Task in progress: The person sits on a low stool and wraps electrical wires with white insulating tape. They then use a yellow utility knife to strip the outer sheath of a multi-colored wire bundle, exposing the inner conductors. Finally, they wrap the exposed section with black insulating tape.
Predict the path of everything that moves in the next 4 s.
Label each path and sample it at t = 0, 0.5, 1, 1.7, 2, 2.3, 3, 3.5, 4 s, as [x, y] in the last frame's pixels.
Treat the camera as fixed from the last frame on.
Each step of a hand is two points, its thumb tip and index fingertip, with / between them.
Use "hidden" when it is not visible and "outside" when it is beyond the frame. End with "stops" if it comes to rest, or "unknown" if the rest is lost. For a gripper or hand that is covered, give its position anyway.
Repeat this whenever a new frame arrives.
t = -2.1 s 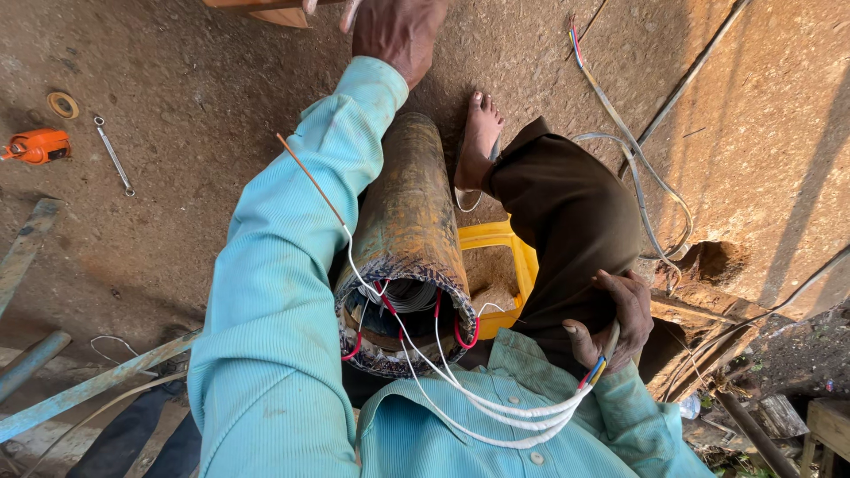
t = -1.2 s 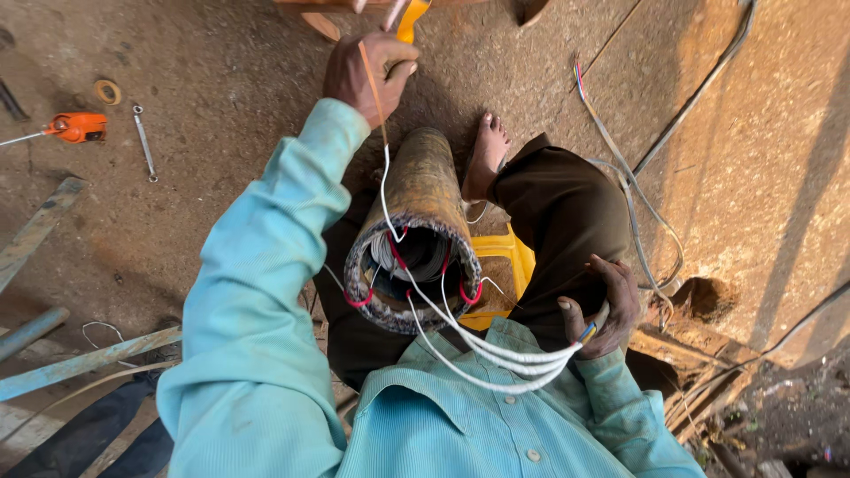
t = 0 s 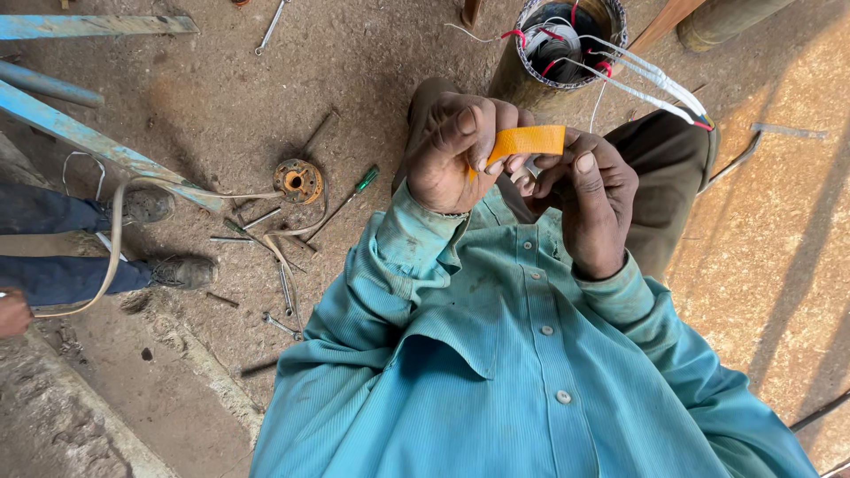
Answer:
grey cable with white-taped colored wires: [701, 122] [701, 122] [701, 122] [701, 122] [701, 122] [671, 155] [648, 144] [641, 150] [657, 139]
black tape strip with yellow backing: [523, 139] [517, 150] [520, 177] [528, 189] [519, 193] [532, 183] [584, 158] [556, 172] [540, 99]
left hand: [461, 115]/[469, 164] [451, 98]/[460, 156] [464, 123]/[461, 166] [539, 185]/[543, 163] [533, 201]/[543, 194] [544, 191]/[554, 189] [591, 147]/[607, 138] [571, 159]/[588, 148] [557, 109]/[562, 94]
right hand: [587, 157]/[554, 151] [580, 164]/[554, 155] [564, 179]/[540, 164] [559, 187]/[562, 180] [592, 204]/[605, 182] [643, 164]/[650, 149] [615, 177]/[641, 153] [627, 184]/[634, 176] [646, 169]/[654, 166]

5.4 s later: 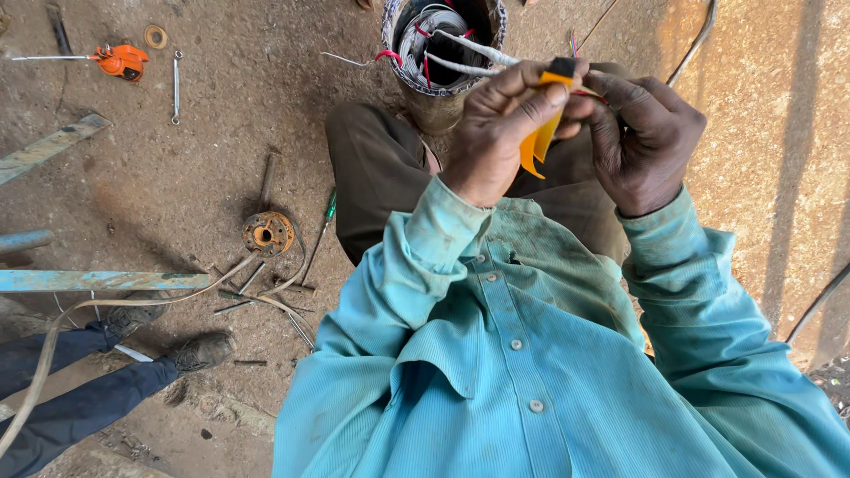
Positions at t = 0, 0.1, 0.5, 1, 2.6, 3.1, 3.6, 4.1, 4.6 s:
grey cable with white-taped colored wires: [579, 89] [573, 91] [553, 122] [528, 150] [523, 152] [507, 141] [535, 123] [538, 117] [504, 145]
black tape strip with yellow backing: [545, 119] [529, 111] [497, 158] [515, 199] [537, 120] [528, 131] [526, 162] [526, 185] [516, 158]
left hand: [546, 100]/[563, 81] [536, 88]/[557, 76] [508, 152]/[525, 139] [530, 171]/[541, 161] [542, 115]/[526, 109] [504, 134]/[506, 134] [546, 169]/[525, 139] [537, 183]/[540, 172] [556, 38]/[543, 46]
right hand: [586, 99]/[592, 80] [579, 109]/[586, 85] [585, 155]/[577, 136] [556, 184]/[562, 143] [522, 168]/[534, 157] [527, 167]/[541, 143] [560, 150]/[563, 139] [560, 151]/[572, 137] [522, 176]/[528, 163]

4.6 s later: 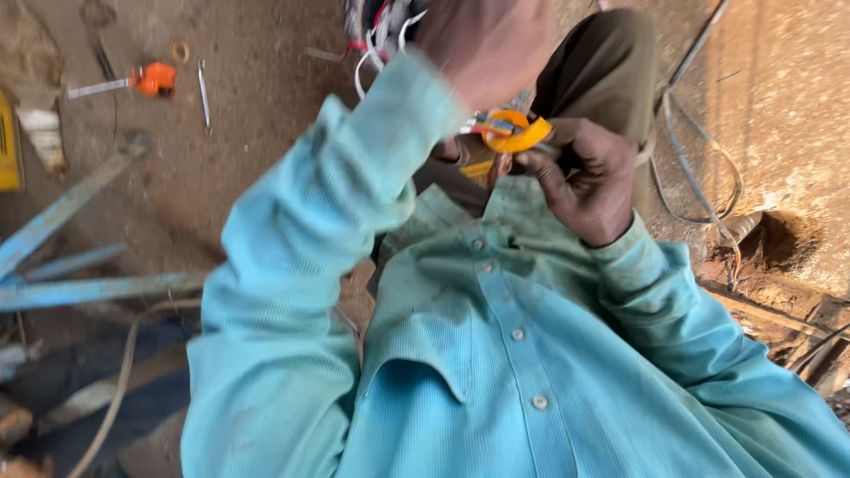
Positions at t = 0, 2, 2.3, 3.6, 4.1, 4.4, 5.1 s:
grey cable with white-taped colored wires: [494, 125] [575, 112] [538, 98] [561, 110] [539, 105] [543, 99] [548, 99]
black tape strip with yellow backing: [518, 133] [555, 32] [541, 114] hidden [553, 119] [579, 117] [526, 127]
left hand: outside/[535, 4] [578, 59]/[552, 65] [545, 154]/[529, 144] [568, 55]/[555, 53] [562, 121]/[573, 105] [547, 153]/[541, 143] [552, 56]/[521, 17]
right hand: [526, 151]/[531, 136] [548, 115]/[567, 99] [555, 121]/[568, 107] [546, 116]/[563, 100] [579, 128]/[583, 107] [576, 116]/[584, 107] [575, 106]/[583, 92]

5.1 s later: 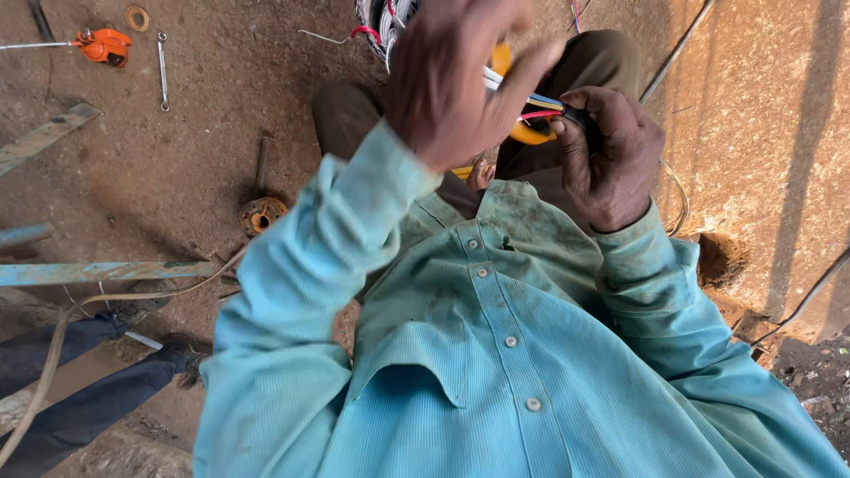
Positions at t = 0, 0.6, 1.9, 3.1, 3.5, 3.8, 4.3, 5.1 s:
grey cable with white-taped colored wires: [539, 108] [554, 87] [543, 96] [544, 105] [551, 106] [544, 111] [554, 100] outside
black tape strip with yellow backing: [523, 131] [545, 150] [548, 87] [550, 35] [545, 128] [553, 135] [538, 128] outside
left hand: [554, 64]/[529, 22] [540, 126]/[521, 99] [538, 63]/[521, 56] outside [560, 143]/[556, 121] [555, 139]/[542, 138] [593, 7]/[561, 2] outside
right hand: [564, 118]/[573, 105] [567, 87]/[581, 91] [566, 103]/[576, 97] [559, 108]/[572, 111] [571, 116]/[574, 111] [566, 118]/[570, 110] [561, 100]/[571, 102] outside

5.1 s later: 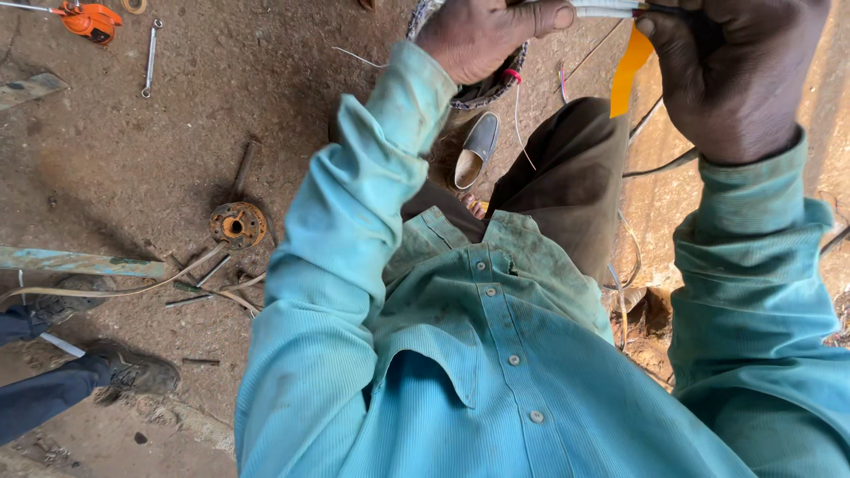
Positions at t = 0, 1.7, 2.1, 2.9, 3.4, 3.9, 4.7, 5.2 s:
grey cable with white-taped colored wires: [624, 7] [596, 71] [593, 80] [597, 92] [580, 89] [583, 85] [573, 95] [580, 89]
black tape strip with yellow backing: [630, 66] [586, 45] [601, 149] [605, 56] [593, 48] [448, 9] hidden hidden
left hand: [562, 27]/[552, 11] outside/[563, 14] [605, 135]/[597, 93] [596, 73]/[582, 78] [630, 32]/[604, 35] [549, 44]/outside [574, 59]/[570, 57] [566, 133]/[569, 109]
right hand: [651, 34]/[656, 37] [595, 77]/[607, 81] [610, 92]/[611, 90] [599, 100]/[610, 98] [585, 96]/[601, 99] [595, 97]/[597, 92] [594, 111]/[607, 100] [608, 98]/[592, 100]

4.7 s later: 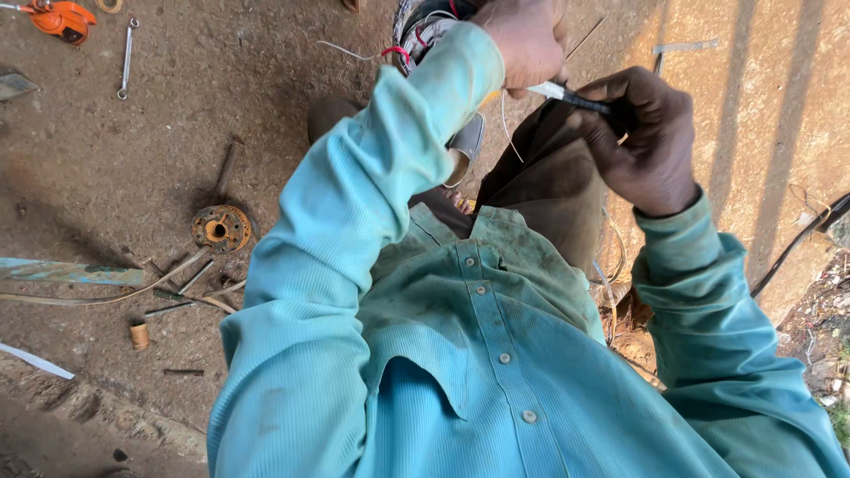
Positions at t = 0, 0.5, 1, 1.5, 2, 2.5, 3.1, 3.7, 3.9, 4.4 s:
grey cable with white-taped colored wires: [558, 92] [565, 85] [571, 101] [564, 93] [559, 96] [546, 103] [545, 92] [536, 98] [557, 77] [587, 6]
left hand: [558, 57]/[554, 56] [553, 128]/[555, 105] [564, 83]/[548, 78] [551, 39]/[547, 32] [559, 114]/[565, 105] [553, 119]/[557, 123] [550, 114]/[548, 97] [541, 65]/[526, 65] [547, 54]/[532, 55] [495, 22]/outside
right hand: [579, 107]/[591, 96] [592, 94]/[577, 96] [579, 111]/[591, 109] [576, 99]/[581, 104] [587, 106]/[573, 103] [560, 117]/[564, 105] [558, 110]/[563, 102] [548, 109]/[572, 74] [574, 90]/[580, 74] [623, 19]/[623, 6]

